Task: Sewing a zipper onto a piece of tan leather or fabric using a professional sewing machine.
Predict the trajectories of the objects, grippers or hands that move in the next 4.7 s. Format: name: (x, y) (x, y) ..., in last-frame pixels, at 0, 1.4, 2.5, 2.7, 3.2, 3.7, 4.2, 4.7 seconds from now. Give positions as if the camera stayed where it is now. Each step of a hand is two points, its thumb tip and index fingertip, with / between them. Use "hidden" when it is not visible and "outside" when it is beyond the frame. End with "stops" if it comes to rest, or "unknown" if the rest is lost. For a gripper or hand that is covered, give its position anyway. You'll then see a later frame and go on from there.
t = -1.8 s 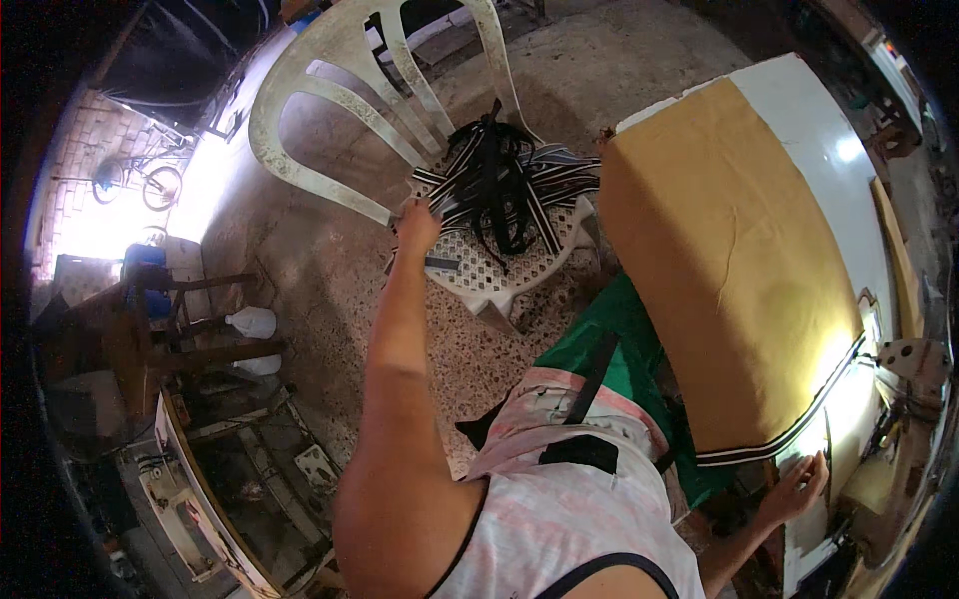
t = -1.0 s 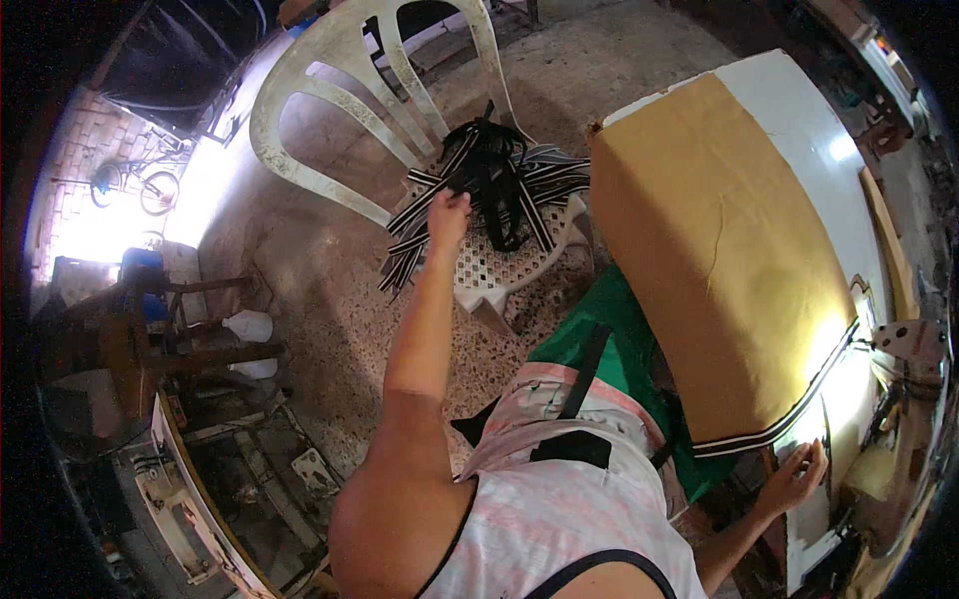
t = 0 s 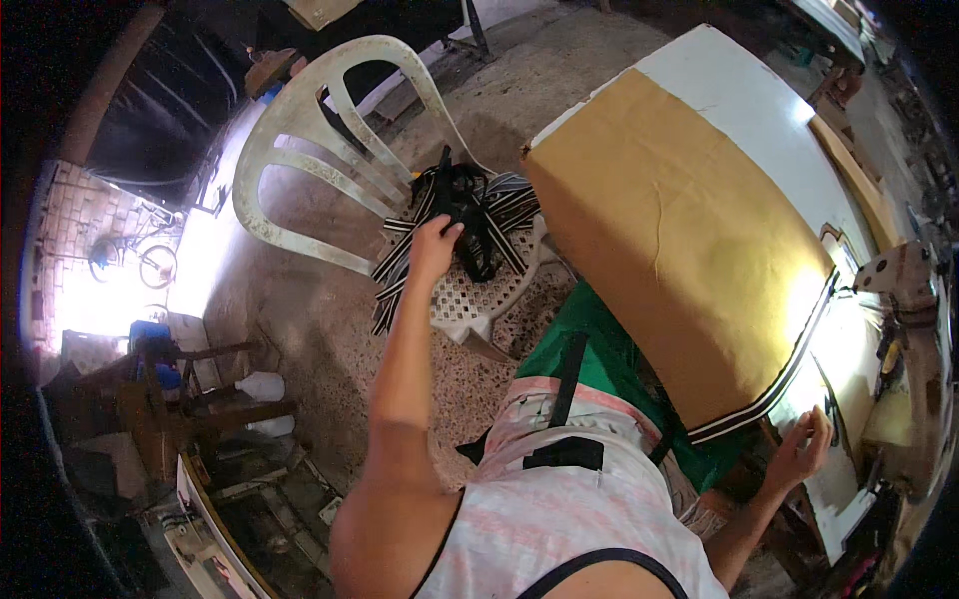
tan fabric panel with striped trim: (677, 252) (655, 220) (692, 228) (696, 218) (733, 186) (729, 196) (732, 183) (681, 155)
black zipper: hidden (783, 377) (774, 373) (773, 375) (762, 366) (770, 358) (766, 356) (768, 364)
left hand: (454, 231)/(453, 225) (811, 305)/(813, 274) (739, 390)/(784, 366) (772, 357)/(762, 350) (824, 332)/(811, 321) (814, 347)/(809, 342) (828, 334)/(818, 329) (851, 311)/(843, 302)
right hand: (807, 418)/(814, 410) (821, 325)/(831, 316) (819, 323)/(819, 325) (818, 325)/(819, 331) (813, 306)/(811, 304) (816, 296)/(813, 300) (807, 306)/(809, 305) (806, 323)/(819, 299)

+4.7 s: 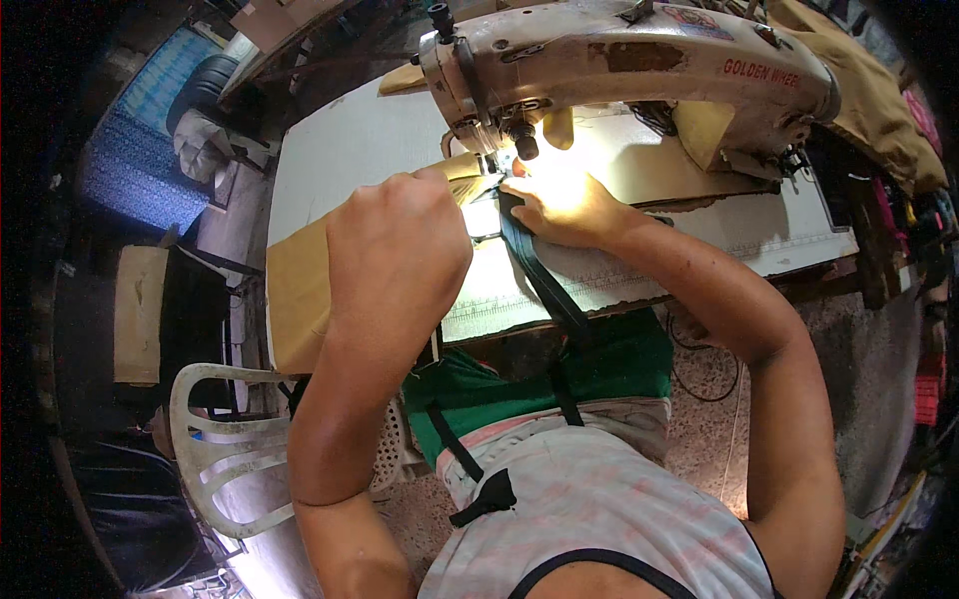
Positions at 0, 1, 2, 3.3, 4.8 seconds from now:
tan fabric panel with striped trim: (312, 273) (397, 267) (390, 271) (387, 259) (385, 260)
left hand: (427, 210)/(421, 213) (504, 324)/(497, 307) (512, 236)/(493, 191) (488, 189)/(484, 195) (485, 189)/(490, 198)

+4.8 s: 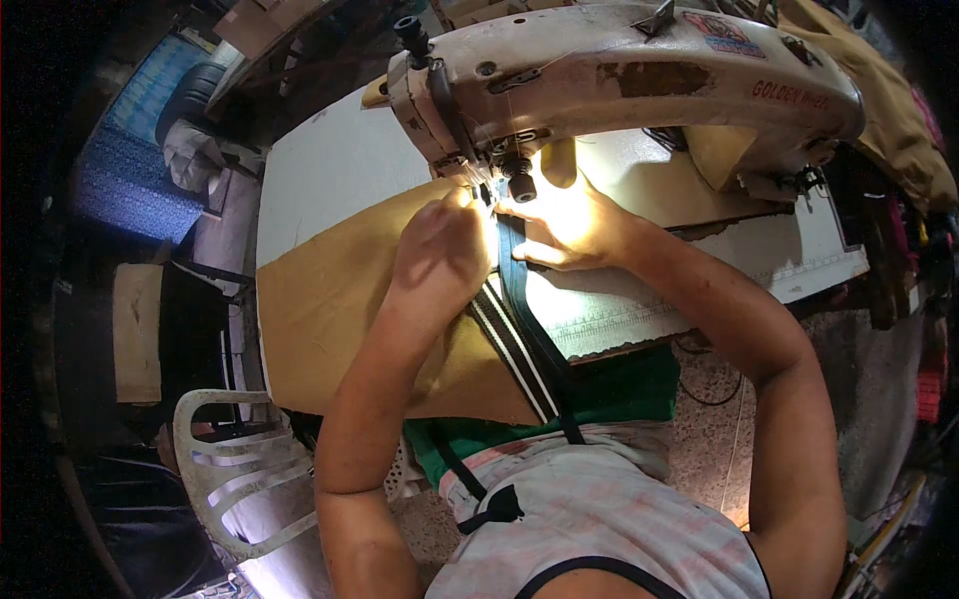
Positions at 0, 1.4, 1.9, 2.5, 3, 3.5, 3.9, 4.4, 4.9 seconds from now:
left hand: (478, 218)/(484, 226) (480, 241)/(477, 220) (484, 233)/(483, 214) (503, 255)/(503, 214) (502, 254)/(499, 217) (501, 255)/(495, 221) (506, 257)/(491, 221) (500, 255)/(490, 232) (473, 235)/(469, 219)
right hand: (517, 250)/(495, 203) (515, 269)/(495, 219) (523, 273)/(504, 235) (525, 266)/(514, 232) (532, 271)/(515, 232) (532, 271)/(511, 229) (527, 264)/(509, 212) (524, 263)/(502, 221) (528, 263)/(503, 222)

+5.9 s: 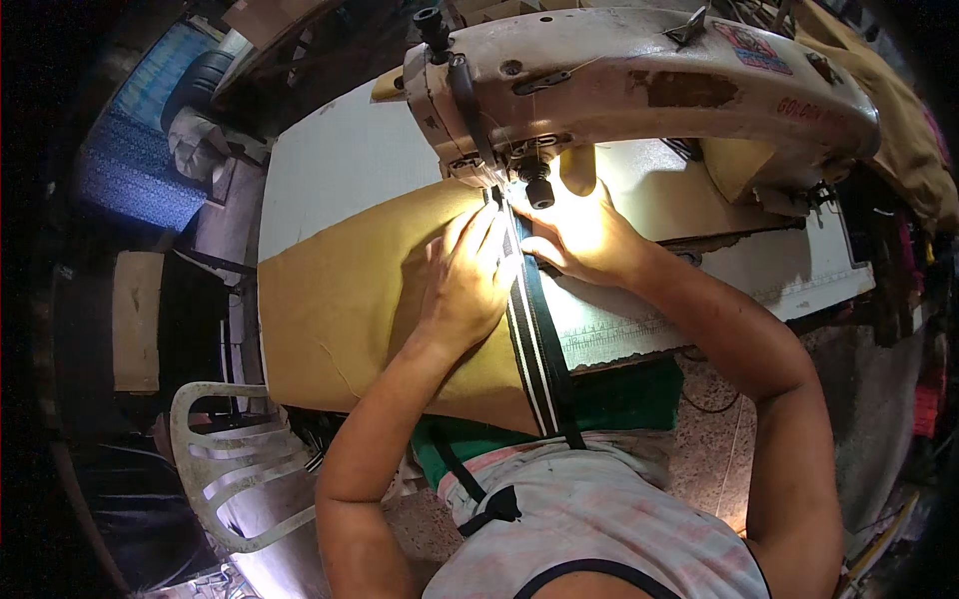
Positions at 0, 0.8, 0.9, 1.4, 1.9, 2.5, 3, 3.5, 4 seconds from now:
left hand: (508, 258)/(499, 219) (522, 273)/(498, 215) (527, 278)/(500, 215) (502, 258)/(502, 238) (489, 236)/(484, 229) (490, 231)/(485, 226) (498, 250)/(496, 230) (497, 257)/(500, 237) (512, 237)/(509, 221)

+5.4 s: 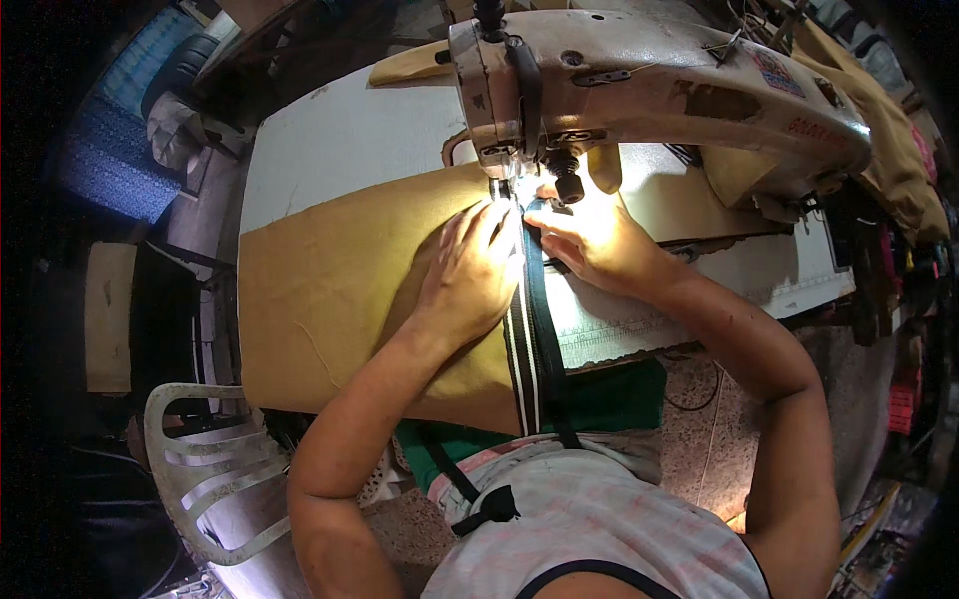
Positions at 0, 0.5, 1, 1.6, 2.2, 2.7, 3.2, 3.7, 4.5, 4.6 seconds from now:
left hand: (518, 257)/(513, 213) (527, 291)/(513, 220) (525, 280)/(514, 219) (525, 284)/(516, 230) stops
right hand: (547, 248)/(533, 221) (543, 288)/(534, 245) (549, 290)/(539, 242) (551, 292)/(538, 244) (548, 270)/(536, 222) (548, 273)/(533, 225) (550, 274)/(533, 227) (551, 271)/(534, 222) stops

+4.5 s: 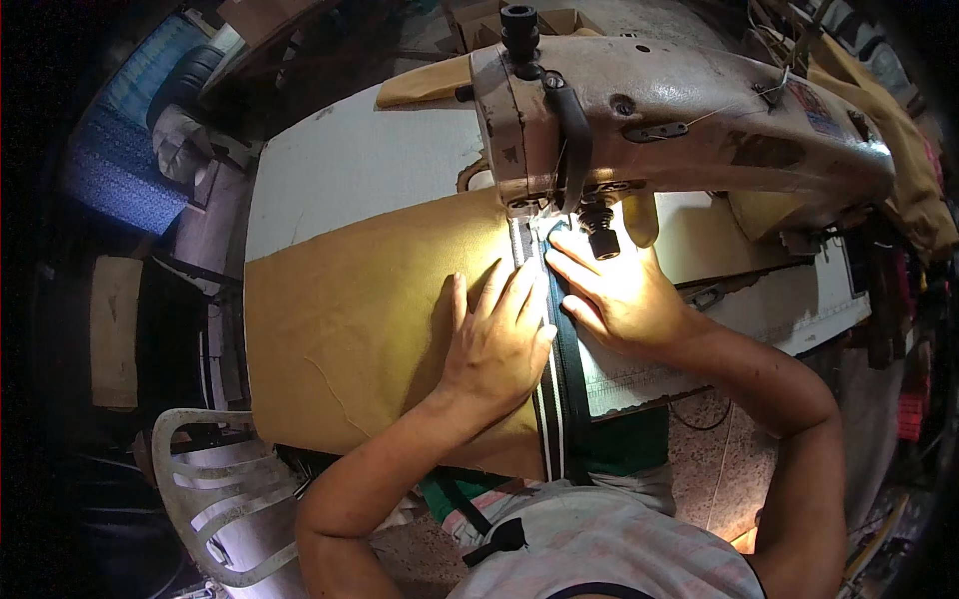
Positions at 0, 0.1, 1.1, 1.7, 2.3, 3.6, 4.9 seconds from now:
right hand: (568, 307)/(556, 255) (568, 307)/(556, 255) (582, 407)/(581, 355) (580, 412)/(583, 372) (581, 431)/(575, 385) (574, 448)/(575, 392) (559, 445)/(565, 391)

